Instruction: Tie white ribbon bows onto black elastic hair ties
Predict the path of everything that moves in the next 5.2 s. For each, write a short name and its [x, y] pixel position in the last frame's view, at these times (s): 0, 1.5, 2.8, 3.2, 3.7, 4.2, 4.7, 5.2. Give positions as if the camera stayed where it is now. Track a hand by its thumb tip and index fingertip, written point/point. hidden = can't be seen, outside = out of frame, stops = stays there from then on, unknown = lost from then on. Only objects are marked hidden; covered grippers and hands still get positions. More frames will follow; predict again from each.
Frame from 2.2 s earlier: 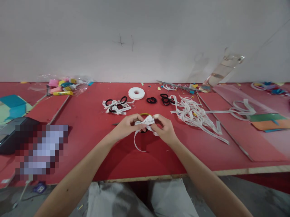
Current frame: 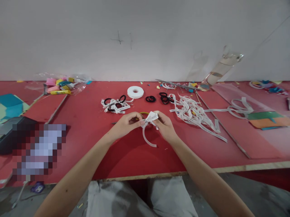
left hand: [145, 122]/[141, 124] [144, 121]/[142, 121] [146, 121]/[144, 118] [145, 122]/[143, 118] [145, 123]/[144, 120] [144, 122]/[145, 120] [143, 129]/[146, 131] [143, 130]/[145, 134]
right hand: [150, 117]/[150, 119] [146, 123]/[148, 122] [146, 121]/[145, 119] [149, 117]/[146, 119] [151, 118]/[151, 120] [153, 119]/[151, 118] [155, 127]/[154, 126] [157, 128]/[155, 127]

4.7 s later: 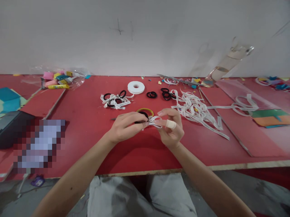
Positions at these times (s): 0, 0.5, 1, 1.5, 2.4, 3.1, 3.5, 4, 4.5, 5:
black hair tie with white ribbon bow: [149, 121] [149, 122] [149, 121] [148, 120] [147, 118] [143, 113] stops
left hand: [143, 125]/[146, 127] [143, 127]/[146, 130] [145, 124]/[148, 124] [149, 121]/[148, 117] [149, 119]/[146, 116] [143, 111]/[140, 111] stops
right hand: [156, 123]/[155, 122] [158, 124]/[157, 124] [157, 122]/[156, 120] [157, 118]/[155, 117] [157, 114]/[157, 113] [160, 115]/[162, 111] [138, 128]/[138, 129] [138, 132]/[137, 135] [135, 137]/[135, 141] [134, 141]/[134, 144]

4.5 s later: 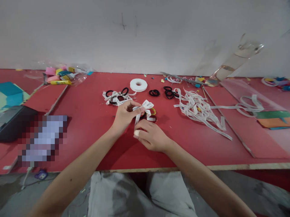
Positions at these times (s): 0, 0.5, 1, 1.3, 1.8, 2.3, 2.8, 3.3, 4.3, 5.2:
black hair tie with white ribbon bow: [144, 110] [144, 111] [145, 114] [145, 117] [145, 118] [144, 116] [145, 115] [147, 117] stops
left hand: [146, 108]/[141, 107] [146, 109]/[141, 108] [149, 114]/[145, 109] [149, 118]/[147, 112] [150, 117]/[148, 115] [146, 116]/[145, 113] [148, 115]/[146, 112] [151, 117]/[148, 115] [150, 117]/[147, 115] [148, 116]/[148, 114]
right hand: [137, 135]/[136, 138] [136, 139]/[136, 142] [149, 127]/[147, 127] [151, 113]/[153, 111] [150, 112]/[152, 117] [150, 116]/[148, 111] [151, 114]/[150, 112] [156, 114]/[155, 115] [154, 114]/[152, 113] [155, 113]/[154, 115]

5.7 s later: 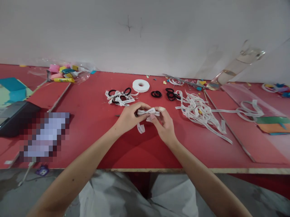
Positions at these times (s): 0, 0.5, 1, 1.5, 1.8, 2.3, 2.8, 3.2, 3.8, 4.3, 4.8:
black hair tie with white ribbon bow: [148, 114] [150, 115] [149, 118] [150, 118] [150, 117] [149, 116] [148, 118] [148, 124] [147, 112] [144, 108] [144, 107]
left hand: [149, 114]/[151, 110] [149, 116]/[152, 107] [146, 114]/[146, 115] [146, 112]/[145, 114] [146, 112]/[146, 112] [149, 115]/[148, 112] [151, 115]/[148, 116] [152, 119]/[152, 117] [146, 105]/[143, 107] [143, 102]/[140, 104] [143, 102]/[140, 104]
right hand: [151, 115]/[152, 111] [152, 113]/[152, 109] [152, 112]/[153, 114] [152, 112]/[154, 113] [153, 112]/[155, 113] [157, 110]/[153, 108] [153, 112]/[151, 112] [150, 115]/[148, 112] [154, 114]/[156, 114] [151, 117]/[149, 116] [155, 120]/[149, 121]

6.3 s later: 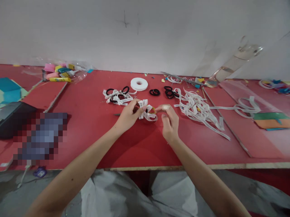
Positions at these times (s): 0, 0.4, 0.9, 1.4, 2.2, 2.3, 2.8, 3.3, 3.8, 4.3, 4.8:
black hair tie with white ribbon bow: [145, 110] [146, 111] [143, 110] [143, 111] [141, 110] [142, 110] [139, 111] [139, 111] [146, 106] stops
left hand: [147, 106]/[143, 107] [147, 106]/[147, 111] [140, 103]/[140, 111] [140, 103]/[138, 105] [139, 103]/[138, 105] [138, 104]/[137, 105] [104, 115]/[101, 106] [102, 119]/[101, 113] [145, 100]/[145, 104] [143, 100]/[142, 105] [141, 99]/[140, 102]
right hand: [161, 113]/[155, 111] [145, 117]/[149, 109] [142, 120]/[141, 120] [148, 111]/[151, 107] [146, 104]/[142, 110] [146, 105]/[143, 111] [144, 105]/[141, 112] [144, 104]/[141, 111] [150, 102]/[146, 107] [149, 100]/[147, 103] [149, 99]/[149, 102]

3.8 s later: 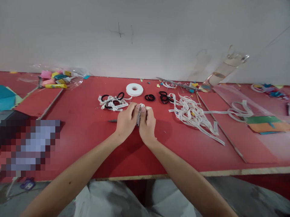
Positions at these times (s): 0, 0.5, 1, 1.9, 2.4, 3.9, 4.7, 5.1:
black hair tie with white ribbon bow: [140, 113] [139, 112] [139, 111] [138, 114] [137, 117] [132, 108] stops
left hand: [139, 107]/[139, 110] [137, 107]/[136, 111] [134, 106]/[134, 108] [134, 106]/[132, 111] [135, 107]/[132, 111] [134, 105]/[131, 104] stops
right hand: [143, 108]/[140, 113] [143, 107]/[141, 110] [143, 106]/[143, 108] [142, 108]/[143, 111] [143, 107]/[143, 114] [134, 110]/[139, 118] [133, 112]/[134, 118] [132, 113]/[134, 120]

